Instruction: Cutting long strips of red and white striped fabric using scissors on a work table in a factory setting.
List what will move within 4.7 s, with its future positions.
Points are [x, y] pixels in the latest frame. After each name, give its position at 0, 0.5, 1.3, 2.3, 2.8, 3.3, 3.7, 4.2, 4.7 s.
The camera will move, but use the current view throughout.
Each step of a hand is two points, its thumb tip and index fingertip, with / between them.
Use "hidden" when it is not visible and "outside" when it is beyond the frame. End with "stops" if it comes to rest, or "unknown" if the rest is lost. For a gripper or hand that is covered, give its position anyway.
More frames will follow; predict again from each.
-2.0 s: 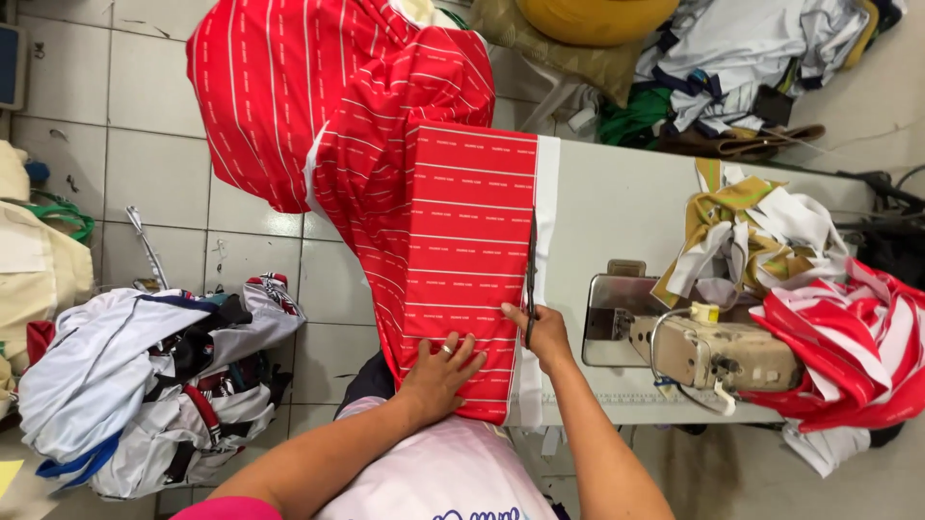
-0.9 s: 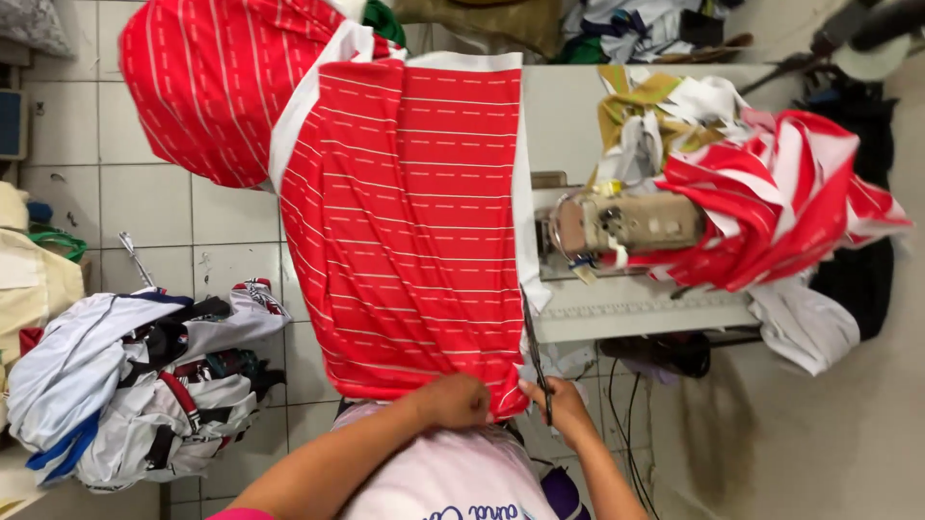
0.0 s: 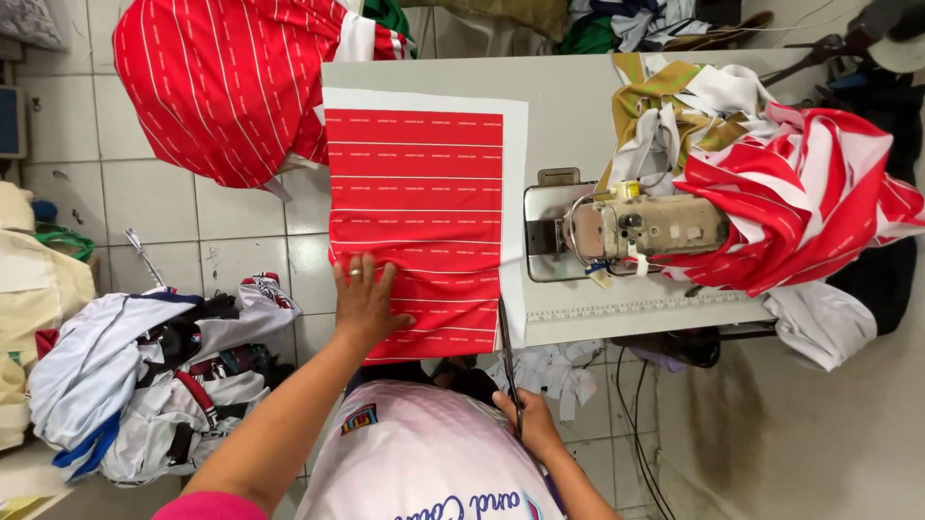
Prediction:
black scissors: [510, 373] [498, 331] [497, 259] [494, 148] [449, 238] [536, 244] [473, 320] [515, 311] [533, 270]
red striped fabric panel: [416, 231] [412, 226] [411, 220] [410, 210] [413, 219] [445, 248] [463, 241] [470, 226] [462, 218]
left hand: [415, 326]/[391, 266] [410, 325]/[394, 270] [406, 323]/[402, 256] [404, 321]/[403, 249] [409, 324]/[411, 252] [416, 295]/[411, 240] [461, 260]/[465, 206] [472, 182]/[478, 159] [454, 152]/[454, 105]
right hand: [493, 394]/[509, 413] [471, 348]/[489, 364] [467, 275]/[490, 298] [467, 164]/[494, 189] [428, 271]/[438, 261] [544, 296]/[558, 273] [475, 355]/[502, 337] [511, 336]/[536, 318] [521, 311]/[548, 304]

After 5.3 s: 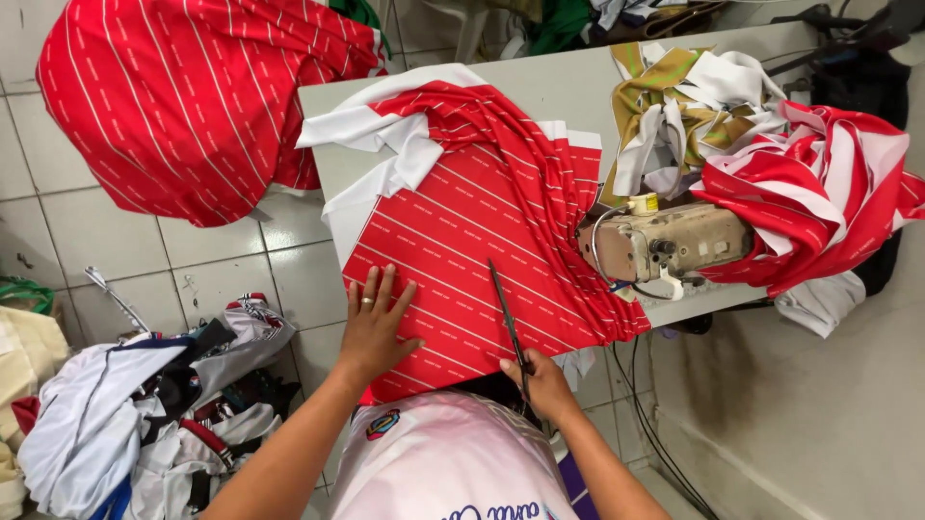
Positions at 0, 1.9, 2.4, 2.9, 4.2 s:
black scissors: [512, 335] [557, 270] [552, 381] [497, 469] [455, 329]
red striped fabric panel: [462, 238] [504, 227] [522, 226] [525, 265] [526, 233]
long white fabric strip: hidden [412, 274] [403, 231] [420, 236] [417, 220]
right hand: [503, 361]/[515, 371] [605, 341]/[623, 331] [560, 422]/[568, 406] [503, 489]/[504, 502] [426, 359]/[451, 365]

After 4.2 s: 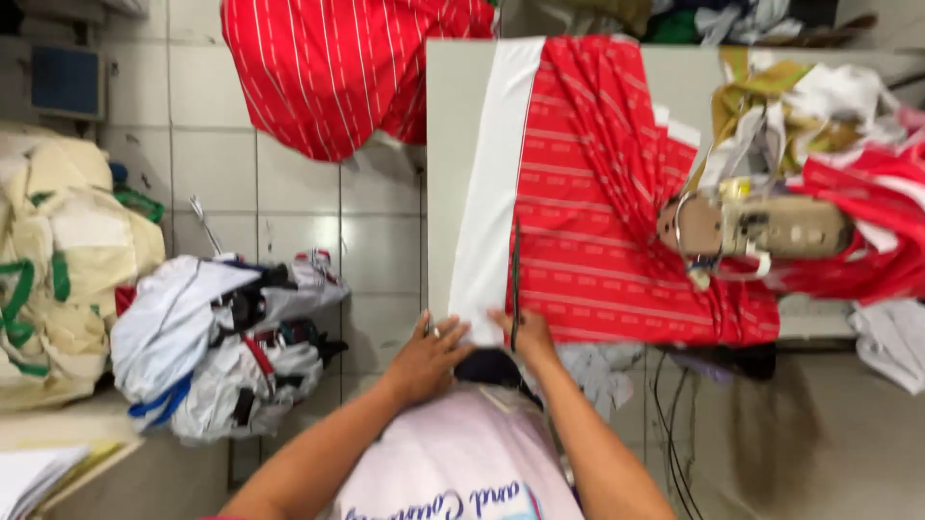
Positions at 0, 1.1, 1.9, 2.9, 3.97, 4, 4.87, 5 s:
black scissors: [515, 289] [520, 157] [590, 308] [544, 345] [511, 231] [510, 231] [468, 112] [459, 87]
red striped fabric panel: [600, 209] [591, 189] [596, 207] [593, 217] [577, 196] [581, 198] [559, 168] [561, 171]
long white fabric strip: [491, 195] [496, 204] [486, 213] [475, 212] [486, 217] stops
left hand: [451, 378]/[472, 346] [439, 317]/[458, 318] [479, 342]/[486, 341] [494, 361]/[505, 320] [478, 325]/[492, 292] [477, 325]/[491, 292] [465, 306]/[484, 289] [466, 309]/[484, 289]
right hand: [482, 309]/[503, 325] [492, 176]/[500, 187] [612, 353]/[612, 337] [534, 370]/[545, 378] [497, 259]/[519, 272] [496, 260]/[518, 272] [448, 139]/[477, 159] [443, 110]/[468, 125]

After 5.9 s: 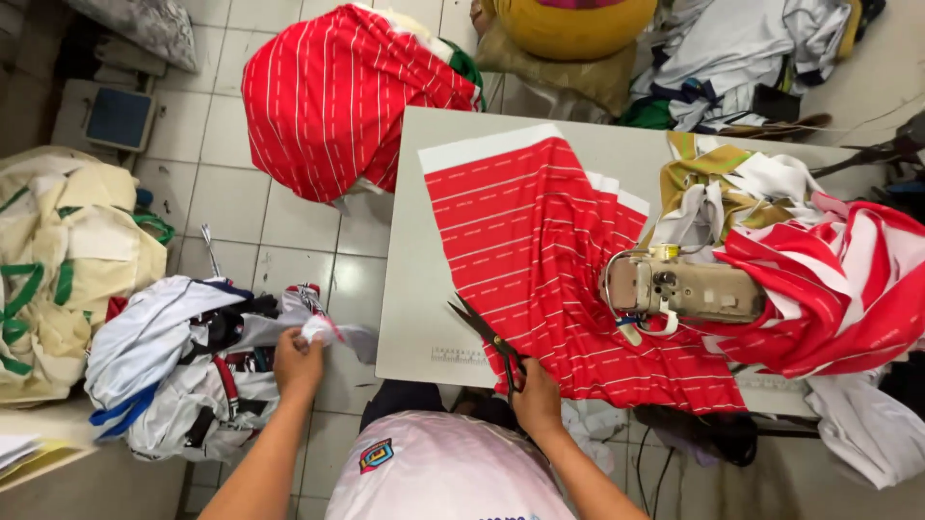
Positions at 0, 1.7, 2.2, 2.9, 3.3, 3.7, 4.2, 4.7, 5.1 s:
black scissors: [491, 339] hidden [670, 181] [573, 305] [576, 311] [579, 311] [528, 407] [490, 454] [438, 433]
red striped fabric panel: [542, 267] [490, 76] [508, 221] [517, 225] [519, 229] [518, 229] [506, 228] [505, 229] [507, 241]
long white fabric strip: [332, 334] [378, 325] stops
left hand: [317, 337]/[304, 334] [244, 77]/[242, 57] [413, 328]/[414, 324] [407, 356]/[405, 352] [472, 281]/[475, 230] [506, 261]/[519, 201] [414, 355]/[431, 319] [390, 405]/[412, 369] [388, 418]/[411, 378]
right hand: [519, 383]/[521, 369] [853, 87]/[916, 61] [658, 248]/[655, 232] [568, 343]/[590, 339] [564, 343]/[590, 343] [567, 341]/[594, 343] [509, 436]/[511, 446] [483, 481]/[491, 502] [422, 458]/[431, 464]

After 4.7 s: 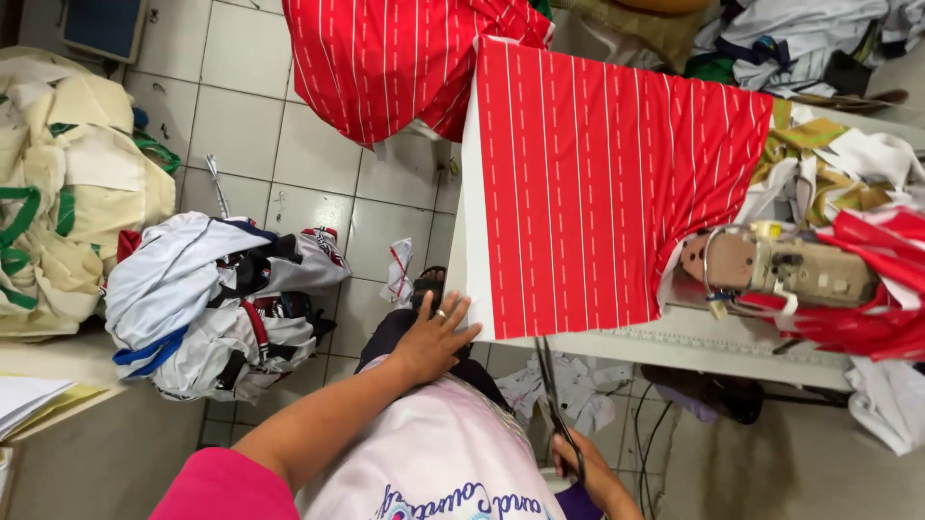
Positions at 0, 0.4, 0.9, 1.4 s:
black scissors: [556, 412] [502, 389] [498, 358] [497, 314]
right hand: [552, 437]/[556, 456] [487, 412]/[494, 418] [477, 376]/[491, 392] [477, 342]/[495, 358]

